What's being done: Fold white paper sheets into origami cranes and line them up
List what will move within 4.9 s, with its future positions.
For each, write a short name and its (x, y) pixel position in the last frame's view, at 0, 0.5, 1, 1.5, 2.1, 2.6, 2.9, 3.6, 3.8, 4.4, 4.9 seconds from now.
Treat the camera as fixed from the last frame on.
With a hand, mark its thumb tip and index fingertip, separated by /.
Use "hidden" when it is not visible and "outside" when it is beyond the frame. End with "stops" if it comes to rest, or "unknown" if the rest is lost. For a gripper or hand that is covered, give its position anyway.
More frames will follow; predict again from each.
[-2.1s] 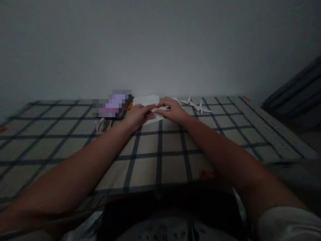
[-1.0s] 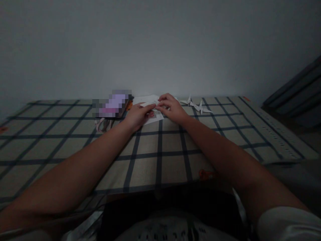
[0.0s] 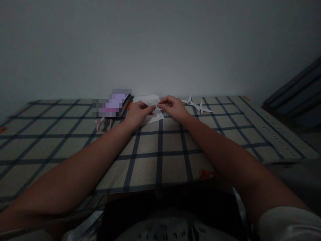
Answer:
partly folded white paper crane: (157, 108) (158, 107) (158, 107) (158, 109) (159, 112) (159, 113) (159, 112) (159, 109) (160, 107) (161, 106) (162, 103)
left hand: (157, 107)/(155, 106) (158, 108)/(156, 107) (159, 107)/(156, 111) (160, 108)/(155, 112) (160, 112)/(155, 115) (158, 106)/(156, 108) (159, 105)/(157, 108) (159, 105)/(157, 112) (161, 108)/(158, 113) (162, 108)/(161, 114) (162, 108)/(160, 114)
right hand: (157, 106)/(159, 105) (159, 104)/(159, 100) (159, 104)/(161, 104) (158, 105)/(162, 109) (158, 109)/(160, 111) (158, 108)/(161, 111) (158, 107)/(160, 111) (158, 106)/(160, 109) (160, 104)/(161, 107) (160, 103)/(161, 106) (162, 100)/(164, 104)

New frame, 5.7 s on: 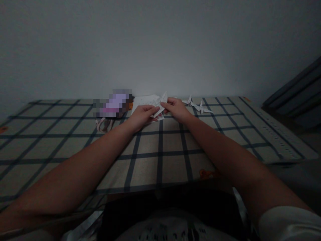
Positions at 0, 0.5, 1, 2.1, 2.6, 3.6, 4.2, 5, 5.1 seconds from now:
partly folded white paper crane: (161, 106) (162, 108) (162, 111) (165, 111) (158, 106) (156, 105) (156, 105) (158, 103) (158, 102)
left hand: (161, 108)/(160, 113) (162, 109)/(160, 114) (161, 113)/(157, 118) (160, 109)/(162, 111) (160, 107)/(160, 107) (158, 108)/(158, 107) (159, 108)/(159, 104) (158, 108)/(158, 102) (159, 108)/(158, 105)

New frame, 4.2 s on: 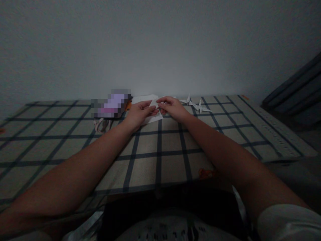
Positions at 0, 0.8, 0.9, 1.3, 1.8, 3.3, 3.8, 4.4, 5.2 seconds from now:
left hand: (158, 108)/(157, 104) (157, 108)/(157, 102) (157, 108)/(157, 105) (158, 107)/(157, 111) (159, 107)/(157, 112) (158, 107)/(154, 110) (155, 106)/(153, 112) (154, 104)/(153, 110) (153, 102)/(153, 108)
right hand: (157, 105)/(157, 103) (156, 103)/(159, 105) (157, 103)/(163, 107) (159, 101)/(164, 106) (160, 99)/(164, 105) (157, 106)/(159, 105) (156, 109)/(162, 109) (155, 109)/(156, 106) (155, 106)/(154, 107)

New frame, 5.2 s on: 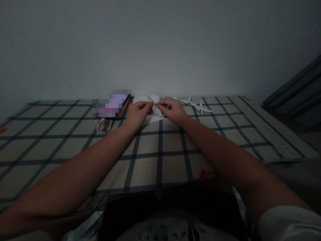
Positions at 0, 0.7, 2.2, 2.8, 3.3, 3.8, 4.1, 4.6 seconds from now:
partly folded white paper crane: (155, 108) (156, 105) (158, 114) stops
left hand: (154, 102)/(154, 108) (159, 106)/(159, 104) unknown
right hand: (156, 107)/(155, 107) (157, 104)/(158, 101) (157, 105)/(161, 108) (158, 103)/(164, 109) (161, 98)/(163, 108) (160, 99)/(163, 109) stops

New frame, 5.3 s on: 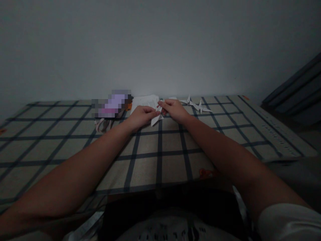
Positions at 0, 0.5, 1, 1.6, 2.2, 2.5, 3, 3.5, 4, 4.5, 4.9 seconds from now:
left hand: (161, 113)/(158, 117) (162, 114)/(158, 118) (163, 114)/(159, 119) (163, 113)/(160, 119) (158, 106)/(157, 108) (158, 106)/(157, 108) (158, 107)/(156, 110) (158, 106)/(155, 110) (157, 104)/(155, 109) (155, 103)/(153, 106) (155, 101)/(153, 104)
right hand: (156, 100)/(162, 110) (161, 94)/(163, 109) (160, 96)/(163, 109) (160, 96)/(165, 109) (155, 103)/(160, 114) (153, 107)/(161, 117) (153, 113)/(161, 117) stops

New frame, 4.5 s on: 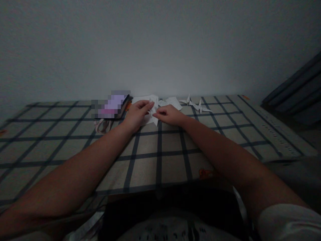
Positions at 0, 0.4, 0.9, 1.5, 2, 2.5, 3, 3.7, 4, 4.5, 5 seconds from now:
partly folded white paper crane: (154, 111) (154, 111) (159, 108) (159, 107) (159, 107) (158, 108) (156, 108) (157, 111) (157, 109) (156, 108) (155, 106)
left hand: (155, 103)/(153, 107) (154, 102)/(153, 104) (159, 109)/(158, 107) (161, 111)/(158, 105) (159, 109)/(158, 105) (156, 108)/(155, 103) (159, 108)/(155, 107) (156, 108)/(154, 107) stops
right hand: (153, 115)/(161, 119) (154, 114)/(162, 117) (157, 107)/(165, 113) (156, 106)/(162, 113) (157, 105)/(162, 113) (159, 105)/(164, 111) (157, 108)/(159, 107) (157, 107)/(157, 106) (158, 107)/(157, 107) (156, 109)/(157, 103) (156, 109)/(159, 108)

